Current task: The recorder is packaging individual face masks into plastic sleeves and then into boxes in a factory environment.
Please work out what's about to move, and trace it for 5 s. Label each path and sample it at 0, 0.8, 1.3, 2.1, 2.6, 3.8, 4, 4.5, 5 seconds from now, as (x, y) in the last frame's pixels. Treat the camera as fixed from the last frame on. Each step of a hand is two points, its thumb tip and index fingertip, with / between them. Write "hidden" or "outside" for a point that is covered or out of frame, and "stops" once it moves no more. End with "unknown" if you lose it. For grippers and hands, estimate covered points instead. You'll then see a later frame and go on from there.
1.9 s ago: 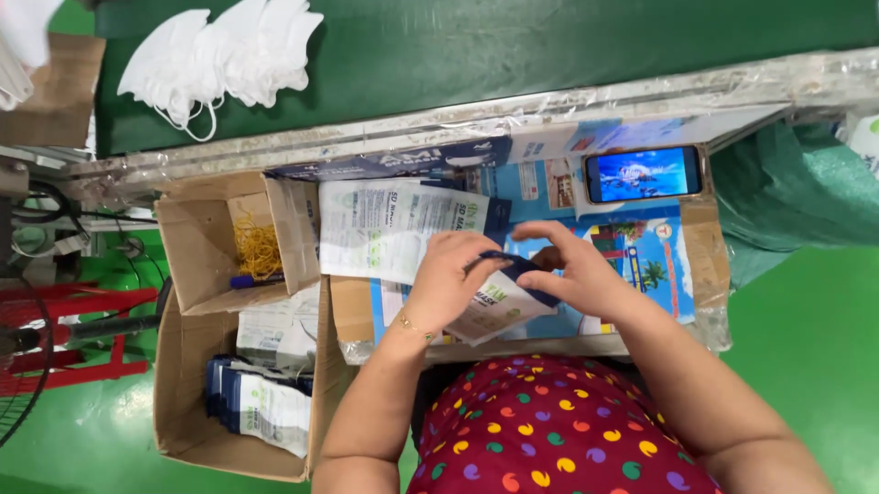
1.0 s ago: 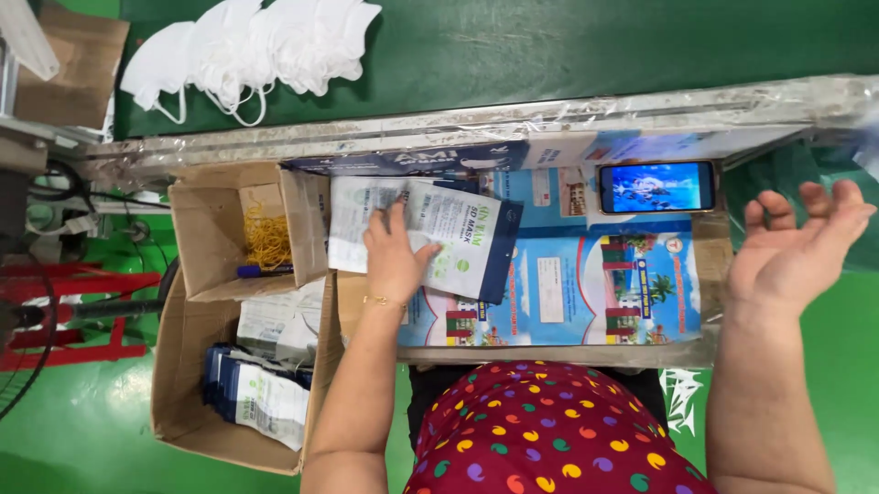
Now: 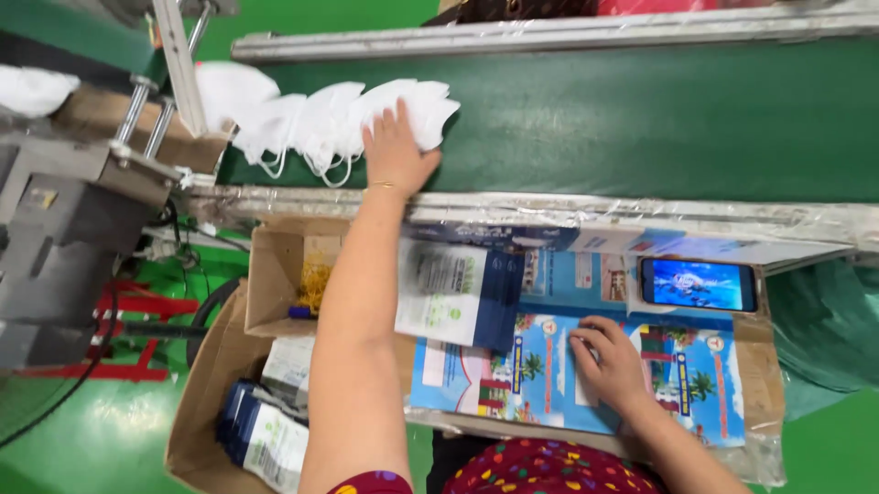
white and navy mask pouch: (450, 292) (450, 292) (450, 292) (450, 292) (450, 292) (473, 297) (504, 304) (525, 356) (534, 350)
bunch of white face masks: (409, 117) (582, 358) (585, 365) (578, 363) (573, 345) (543, 392) (546, 355) (562, 350) hidden
left hand: (435, 153)/(398, 97) (541, 344)/(520, 267) (561, 363)/(550, 315) (546, 365)/(553, 350) (546, 366)/(562, 308) (509, 313)/(497, 314) (532, 347)/(527, 333) (535, 332)/(530, 313) (526, 322)/(524, 319)
right hand: (575, 343)/(576, 333) (581, 340)/(586, 319) (577, 340)/(588, 313) (586, 370)/(574, 318) (555, 366)/(565, 321) (559, 387)/(557, 355) (548, 353)/(553, 335) (549, 373)/(546, 356) (563, 380)/(557, 354)

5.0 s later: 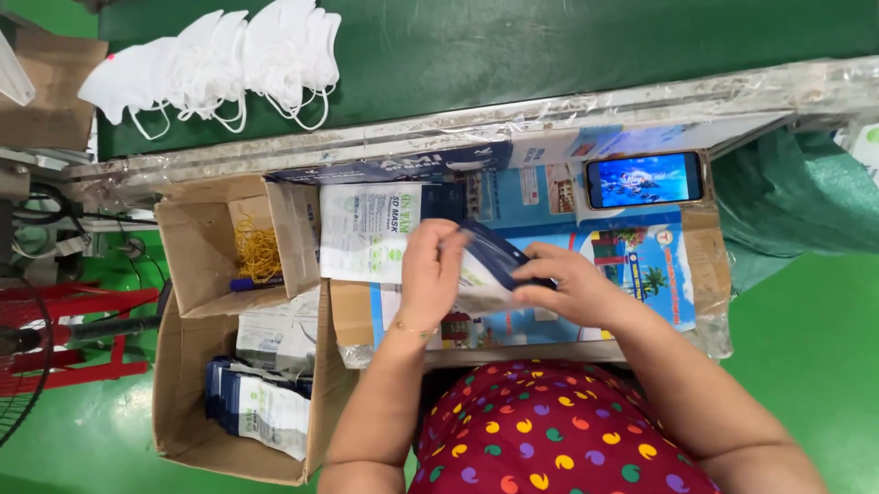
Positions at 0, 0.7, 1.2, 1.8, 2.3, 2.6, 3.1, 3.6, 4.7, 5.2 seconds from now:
white and navy mask pouch: (481, 272) (813, 91) hidden hidden hidden hidden hidden hidden hidden hidden
white and navy mask pouch: (382, 231) (382, 231) (382, 231) (382, 231) (380, 224) (380, 229) (433, 221) (451, 234) (501, 294) (509, 286)
bunch of white face masks: (291, 52) (291, 52) (451, 125) (515, 255) (601, 323) (579, 287) (491, 285) (514, 243) hidden hidden
left hand: (473, 243)/(471, 240) (376, 117)/(316, 54) (411, 165)/(413, 134) (491, 283)/(493, 212) (435, 237)/(431, 215) (425, 229)/(418, 215) (471, 249)/(461, 246) (491, 253)/(481, 256) (498, 265)/(491, 256) (497, 264)/(490, 251)
right hand: (521, 294)/(512, 269) (814, 178)/(796, 154) (604, 225)/(614, 158) (514, 281)/(516, 237) (563, 280)/(547, 263) (609, 254)/(598, 247) (503, 290)/(501, 271) (508, 262)/(507, 241) (520, 281)/(515, 262) (521, 272)/(534, 270)

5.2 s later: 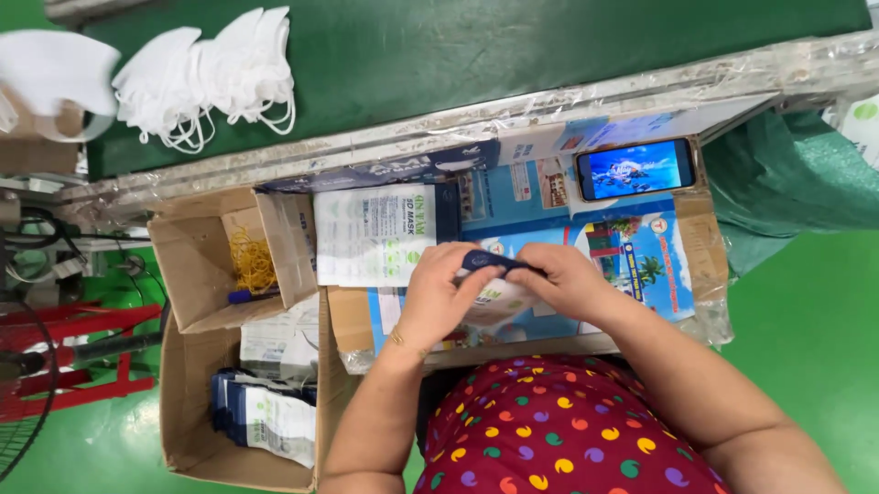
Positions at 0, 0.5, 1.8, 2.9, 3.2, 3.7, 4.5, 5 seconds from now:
white and navy mask pouch: (494, 291) (695, 80) hidden hidden hidden hidden hidden hidden
white and navy mask pouch: (385, 235) (385, 235) (385, 235) (371, 235) (401, 231) (439, 261) (461, 318) (462, 291)
bunch of white face masks: (250, 66) (250, 66) (504, 245) (516, 246) (476, 277) (509, 254) hidden hidden
left hand: (490, 267)/(483, 254) (402, 145)/(367, 102) (482, 267)/(494, 220) (437, 229)/(429, 223) (459, 244)/(452, 247) (470, 255)/(463, 243) (487, 272)/(482, 262) (479, 258)/(474, 253)
right hand: (515, 274)/(528, 272) (688, 200)/(680, 193) (507, 266)/(504, 236) (556, 257)/(536, 237) (507, 278)/(500, 239) (509, 277)/(500, 266) (510, 282)/(503, 246) (547, 268)/(545, 263)

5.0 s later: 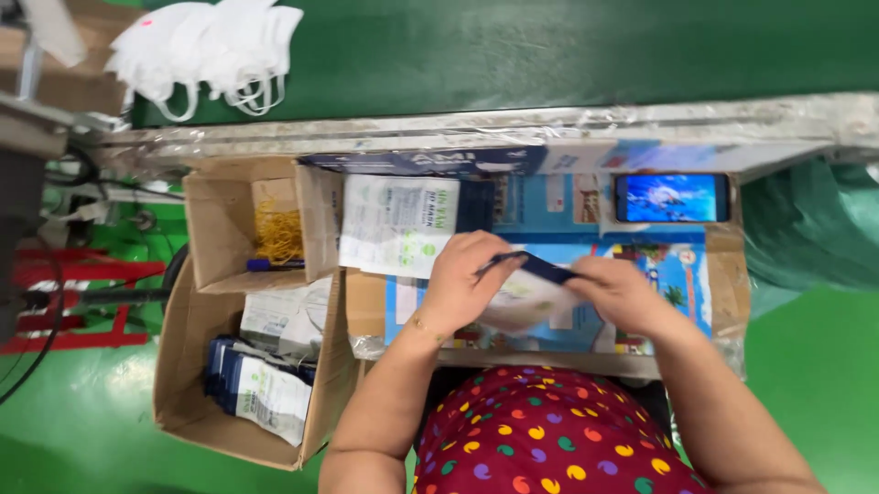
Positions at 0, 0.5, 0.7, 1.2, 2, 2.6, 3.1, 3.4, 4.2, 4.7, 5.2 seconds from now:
white and navy mask pouch: (412, 224) (412, 224) (412, 224) (412, 224) (412, 224) (412, 224) (411, 229) (425, 224) (506, 270) (517, 274) (536, 297)
bunch of white face masks: (254, 48) (273, 51) (280, 42) (536, 219) (545, 240) (548, 271) (683, 311) (535, 285) (533, 262) hidden hidden
left hand: (515, 264)/(510, 258) (331, 92)/(263, 27) (294, 77)/(275, 51) (507, 240)/(517, 223) (514, 277)/(508, 203) (512, 277)/(527, 236) (463, 238)/(455, 221) (473, 235)/(460, 242) (509, 254)/(502, 236) (494, 245)/(491, 239) (522, 274)/(521, 258)
right hand: (576, 285)/(574, 279) (747, 236)/(738, 224) (681, 246)/(670, 234) (561, 247)/(567, 199) (550, 265)/(563, 228) (540, 281)/(540, 263) (647, 236)/(639, 232) (556, 294)/(552, 270) (525, 292)/(524, 277) (532, 294)/(528, 274) (545, 280)/(551, 276)

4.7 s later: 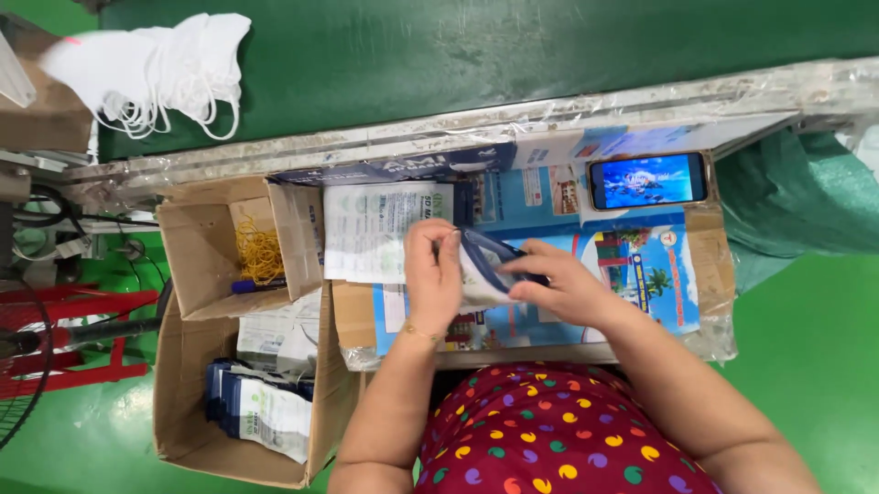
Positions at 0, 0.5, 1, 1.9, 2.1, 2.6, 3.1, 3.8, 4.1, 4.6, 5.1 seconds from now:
white and navy mask pouch: (483, 272) (503, 293) outside hidden hidden hidden hidden hidden hidden hidden hidden
white and navy mask pouch: (387, 229) (387, 229) (387, 229) (387, 229) (387, 229) (387, 229) (387, 229) (387, 229) (387, 229) (391, 232) (428, 227)
bunch of white face masks: (203, 65) (203, 65) (203, 65) (189, 48) (245, 42) (309, 35) (337, 24) (517, 251) (526, 257) (590, 244) (511, 293)
left hand: (466, 241)/(462, 236) (496, 268)/(493, 252) (454, 237)/(449, 208) (230, 90)/(190, 60) (259, 86)/(248, 63) (314, 75)/(297, 39) (346, 83)/(342, 57) (506, 267)/(500, 200) (507, 281)/(519, 222) (470, 252)/(453, 216) (469, 243)/(460, 242)
right hand: (512, 286)/(506, 266) (524, 270)/(530, 265) (771, 153)/(768, 133) (519, 266)/(516, 258) (517, 266)/(515, 257) (516, 261)/(513, 252) (535, 238)/(525, 212) (513, 264)/(516, 225) (511, 275)/(509, 244) (582, 233)/(584, 218) (520, 290)/(517, 265)

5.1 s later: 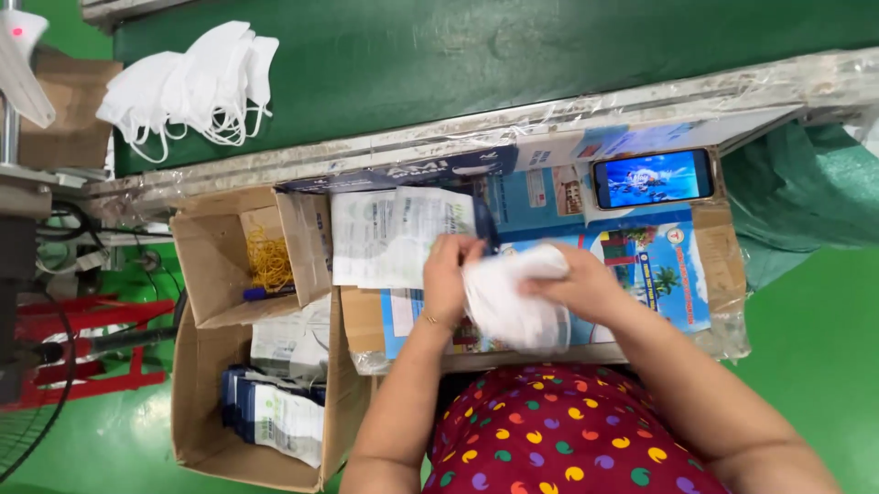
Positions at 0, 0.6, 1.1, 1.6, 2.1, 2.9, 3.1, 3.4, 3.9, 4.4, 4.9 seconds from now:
white and navy mask pouch: (437, 231) (465, 261) (495, 299) (501, 303) (601, 189) hidden hidden hidden hidden hidden hidden
bunch of white face masks: (518, 295) (527, 251) hidden hidden hidden hidden hidden hidden hidden hidden hidden
bunch of white face masks: (222, 78) (222, 78) (222, 78) (222, 78) (222, 78) (282, 31) (436, 130) (508, 231) (524, 251) (531, 242) (579, 231)
left hand: (477, 246)/(468, 246) (500, 256)/(489, 253) (512, 273)/(507, 259) (506, 273)/(500, 268) (468, 238)/(461, 224) (285, 79)/(285, 64) (386, 135)/(396, 108) (472, 232)/(472, 210) (507, 265)/(508, 200) (519, 271)/(529, 214) (453, 244)/(447, 224)
right hand: (526, 293)/(523, 268) (522, 278)/(515, 262) (532, 299)/(520, 289) (525, 273)/(524, 266) (674, 217)/(667, 218) (560, 249)/(556, 242) (569, 227)/(547, 208) (526, 238)/(535, 194) (520, 269)/(529, 215) (517, 276)/(518, 238) (603, 240)/(597, 234)

